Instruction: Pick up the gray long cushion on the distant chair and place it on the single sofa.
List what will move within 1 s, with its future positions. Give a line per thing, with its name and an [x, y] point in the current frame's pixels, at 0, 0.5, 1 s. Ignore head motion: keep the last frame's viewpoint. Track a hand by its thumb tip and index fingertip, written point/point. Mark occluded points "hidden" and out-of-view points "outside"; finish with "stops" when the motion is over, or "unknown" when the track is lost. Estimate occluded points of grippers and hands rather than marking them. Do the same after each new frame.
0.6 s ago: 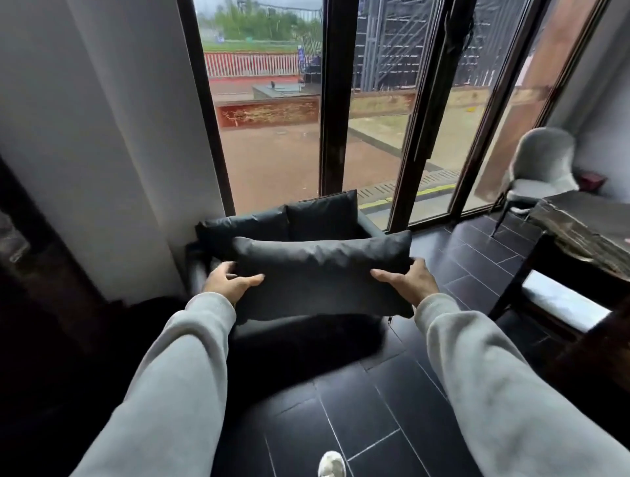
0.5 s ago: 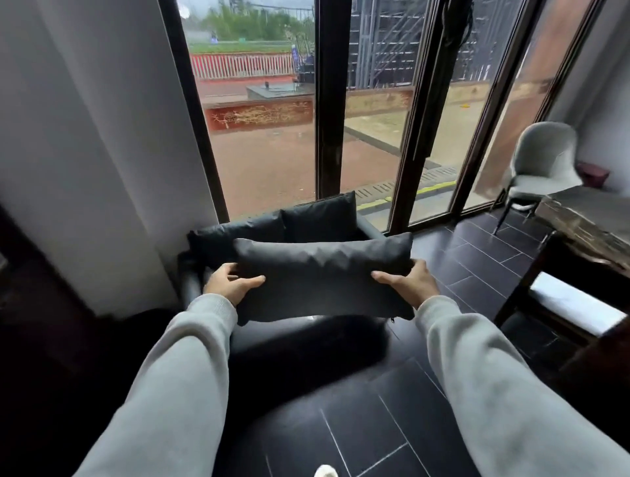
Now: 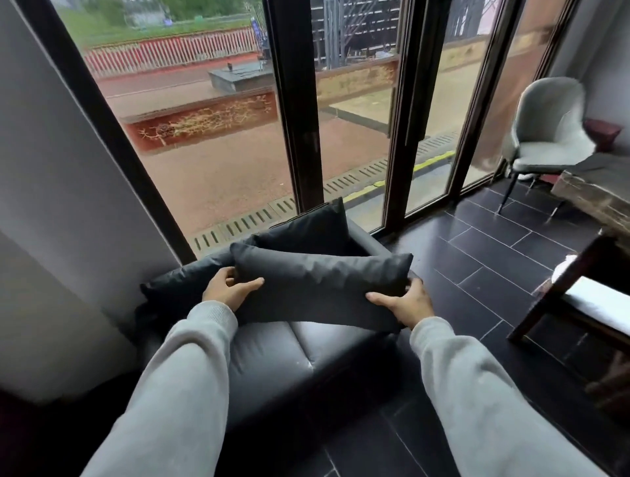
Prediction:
long gray cushion: [320, 288] [356, 244] [372, 262]
left hand: [265, 277]/[244, 271] [329, 216]/[316, 214] [356, 240]/[350, 239]
right hand: [366, 296]/[399, 281] [395, 248]/[398, 259] [396, 276]/[398, 280]

